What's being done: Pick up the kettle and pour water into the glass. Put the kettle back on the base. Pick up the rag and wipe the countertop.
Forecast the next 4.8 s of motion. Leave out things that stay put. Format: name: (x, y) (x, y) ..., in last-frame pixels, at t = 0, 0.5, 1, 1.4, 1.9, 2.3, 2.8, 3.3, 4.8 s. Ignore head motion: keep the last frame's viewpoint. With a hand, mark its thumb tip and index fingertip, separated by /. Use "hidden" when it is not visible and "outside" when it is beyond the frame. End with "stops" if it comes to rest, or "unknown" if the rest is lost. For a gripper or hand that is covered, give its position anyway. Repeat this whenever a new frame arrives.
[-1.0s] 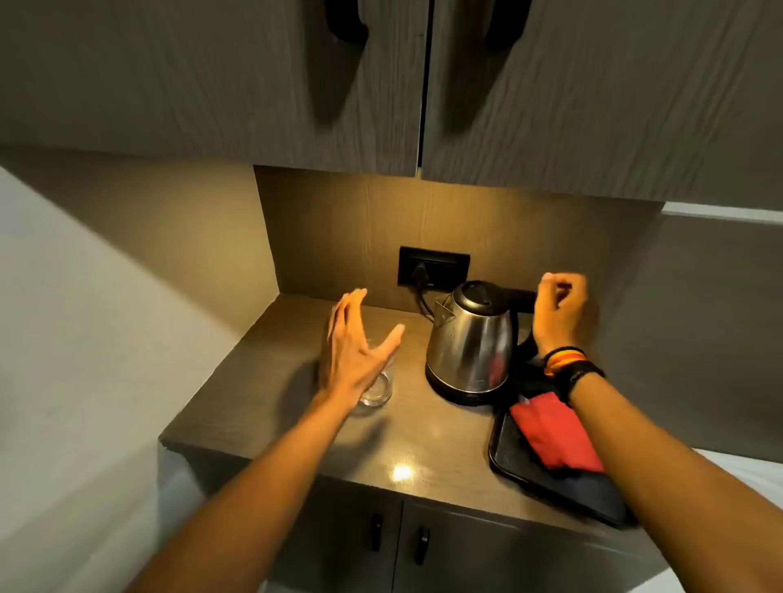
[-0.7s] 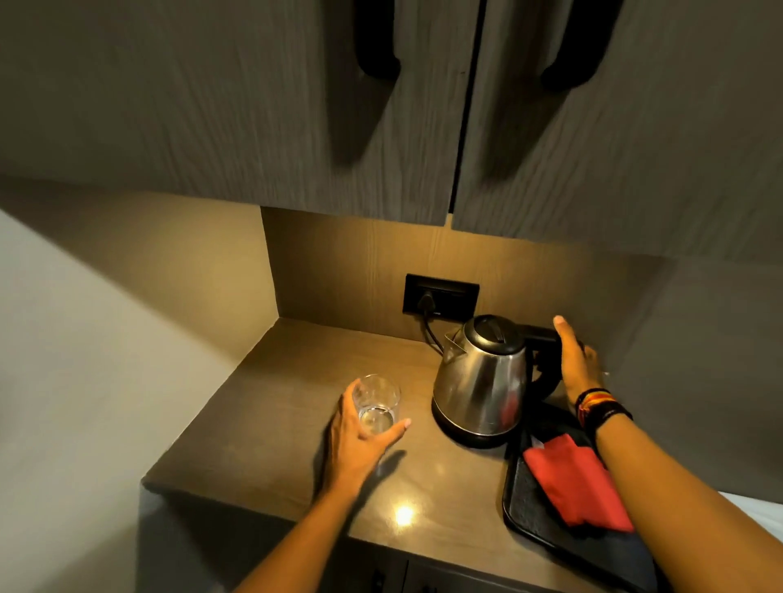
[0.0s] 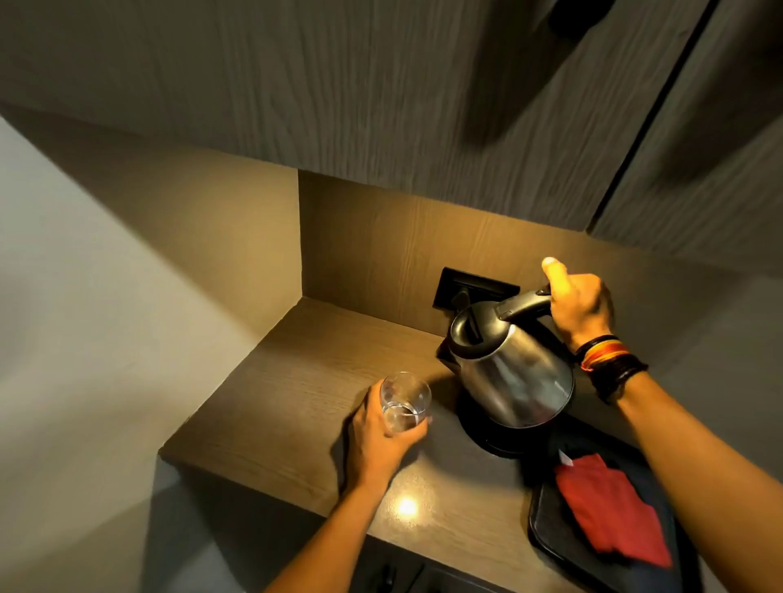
stainless steel electric kettle: (511, 366) (488, 370) (489, 358) (490, 352) (490, 350) (494, 357) (517, 379) (517, 384) (523, 382)
clear drinking glass: (404, 403) (405, 402) (403, 401) (402, 401) (401, 401) (401, 400) (399, 401) (397, 400) (376, 390)
red rag: (611, 511) (611, 511) (611, 511) (611, 511) (611, 511) (611, 511) (611, 511) (611, 511) (500, 461)
left hand: (432, 418)/(385, 381) (430, 419)/(385, 380) (428, 416)/(389, 387) (427, 418)/(389, 388) (427, 419)/(387, 384) (427, 416)/(382, 382) (426, 413)/(379, 384) (426, 413)/(380, 382) (419, 412)/(370, 373)
right hand: (548, 258)/(564, 311) (486, 266)/(519, 306) (472, 258)/(509, 293) (473, 253)/(506, 286) (471, 248)/(501, 283) (488, 253)/(521, 292) (589, 296)/(585, 312) (615, 333)/(604, 340) (482, 491)/(479, 441)

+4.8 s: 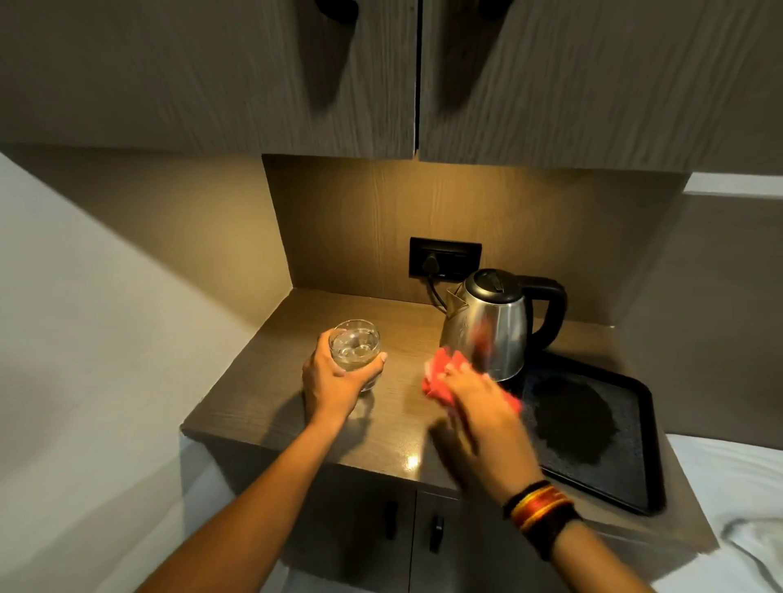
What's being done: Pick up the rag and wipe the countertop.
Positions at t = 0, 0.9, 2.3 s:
clear drinking glass: (355, 347) (312, 302) (343, 309)
red rag: (450, 378) (383, 332) (356, 413)
left hand: (387, 356)/(346, 333) (340, 313)/(306, 286) (372, 320)/(339, 298)
right hand: (446, 411)/(439, 370) (356, 350)/(362, 323) (330, 441)/(338, 393)

